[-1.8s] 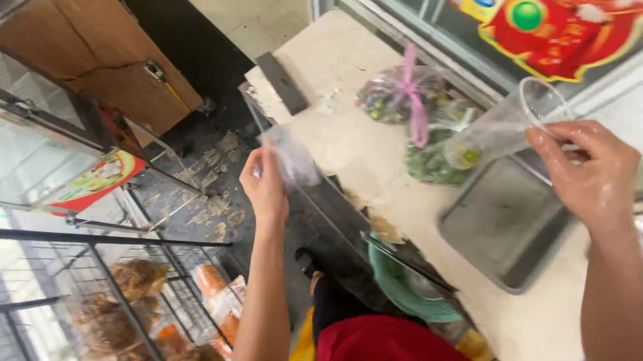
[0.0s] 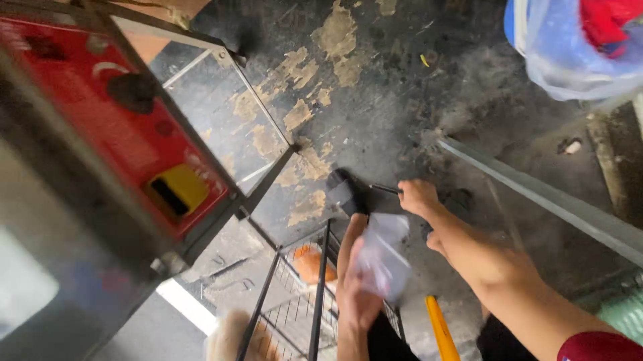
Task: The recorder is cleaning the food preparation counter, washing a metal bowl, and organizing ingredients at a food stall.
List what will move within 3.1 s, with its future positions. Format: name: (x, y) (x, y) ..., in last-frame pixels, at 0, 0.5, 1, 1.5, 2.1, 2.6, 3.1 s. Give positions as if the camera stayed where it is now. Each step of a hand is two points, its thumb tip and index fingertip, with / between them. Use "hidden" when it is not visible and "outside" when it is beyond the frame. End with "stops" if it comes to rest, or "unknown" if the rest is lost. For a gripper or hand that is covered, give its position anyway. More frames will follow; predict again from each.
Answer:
small clear plastic bag: (382, 256) (487, 87) hidden hidden hidden hidden hidden
slim dark metal utensil: (385, 190) (372, 176) hidden hidden hidden hidden hidden
right hand: (399, 196)/(400, 188) (377, 187)/(378, 179) unknown

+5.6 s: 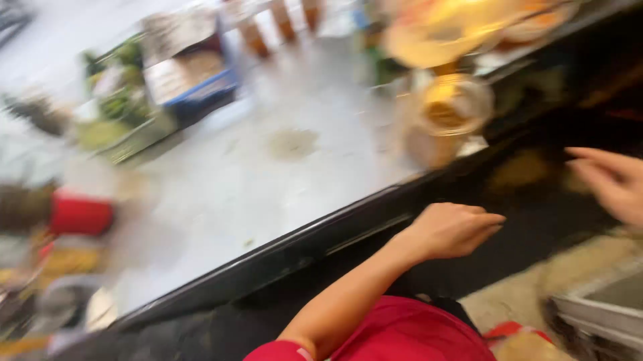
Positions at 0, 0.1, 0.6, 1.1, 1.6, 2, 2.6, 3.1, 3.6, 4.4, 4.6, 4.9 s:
dark patterned cloth: outside outside outside outside outside outside (579, 135) hidden hidden (632, 270) (606, 282) (597, 275)
left hand: (496, 229)/(500, 219) (560, 219)/(564, 204) outside outside outside outside (585, 135)/(569, 136) unknown

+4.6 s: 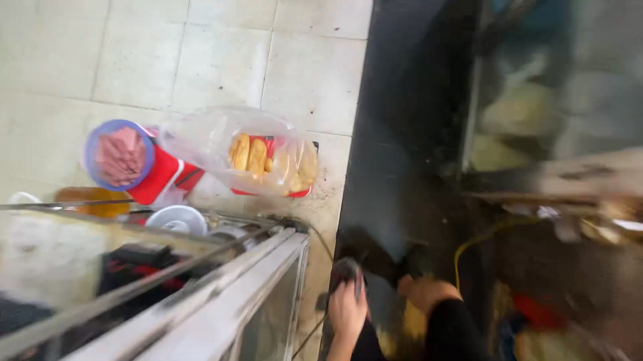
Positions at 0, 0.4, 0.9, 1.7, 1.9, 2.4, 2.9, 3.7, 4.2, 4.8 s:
dark patterned cloth: (347, 276) (354, 276) (363, 276) outside outside outside outside outside outside outside
right hand: (453, 205)/(448, 204) (366, 278)/(361, 270) (389, 212)/(387, 205) (584, 137)/(568, 131) (633, 49)/(605, 49) outside outside outside outside outside

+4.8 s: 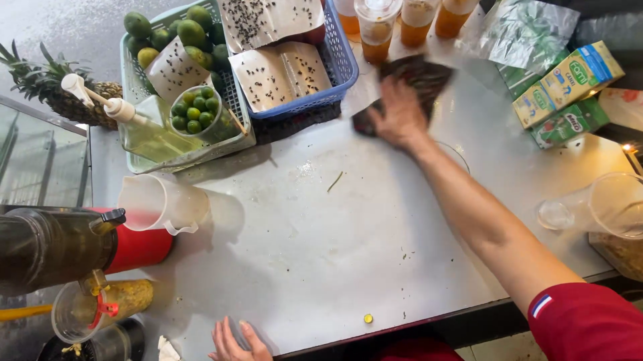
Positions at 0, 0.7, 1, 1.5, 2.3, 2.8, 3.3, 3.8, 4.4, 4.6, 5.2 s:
dark patterned cloth: (407, 90) (459, 121) (336, 193) (487, 222) (463, 220) (227, 273) (386, 212) (453, 109) (378, 41) (372, 32) (360, 35)
lidded cup of orange drink: (376, 28) (376, 28) (376, 28) (376, 28) (376, 28) (376, 28) (376, 28) (375, 16) outside (299, 15) (285, 129)
left hand: (243, 322)/(225, 319) (241, 314)/(219, 312) (237, 312)/(218, 312) (235, 320)/(220, 311) (224, 320)/(201, 308) (216, 329)/(196, 314) (253, 278)/(220, 266) (398, 23)/outside outside (328, 3)/outside (308, 111)/(267, 65)
right hand: (368, 118)/(381, 88) (428, 127)/(448, 104) (348, 197)/(337, 177) (466, 243)/(482, 216) (449, 222)/(460, 200) (240, 276)/(233, 256) (376, 223)/(377, 195) (428, 123)/(439, 101) (375, 33)/(381, 18) (358, 37)/(365, 17) (341, 61)/(340, 37)

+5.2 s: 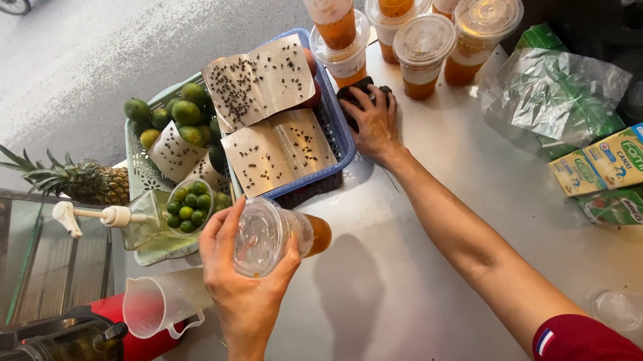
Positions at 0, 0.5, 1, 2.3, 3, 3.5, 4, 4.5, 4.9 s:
dark patterned cloth: (362, 100) (361, 125) (374, 99) outside (490, 318) (502, 231) outside outside (256, 328)
lidded cup of orange drink: (278, 237) (282, 252) (273, 268) outside (380, 332) (439, 187) hidden hidden hidden
left hand: (293, 243)/(241, 201) (296, 260)/(248, 217) (287, 278)/(243, 236) outside (403, 330)/(371, 289) (494, 163)/(457, 126) outside outside outside
right hand: (343, 130)/(340, 104) (371, 109)/(365, 97) (371, 111)/(367, 94) outside (470, 338)/(487, 314) (477, 262)/(486, 235) outside outside (262, 337)/(253, 315)

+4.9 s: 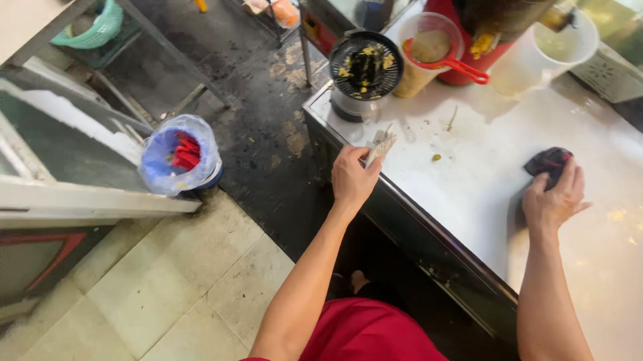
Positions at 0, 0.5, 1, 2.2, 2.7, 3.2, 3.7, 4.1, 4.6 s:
dark patterned cloth: (549, 164) hidden hidden (432, 114) (306, 169) (174, 121) (193, 81) (288, 122) (400, 194)
crumpled white tissue: (380, 147) (212, 168) (197, 154) (197, 154) (197, 154) (197, 154) (197, 154) hidden hidden
left hand: (375, 158)/(366, 153) (195, 169)/(190, 168) (170, 143)/(165, 141) (384, 159)/(360, 144) (289, 176)/(300, 158) (166, 148)/(165, 133) (131, 108)/(146, 109) (272, 115)/(295, 116) (397, 158)/(416, 168)

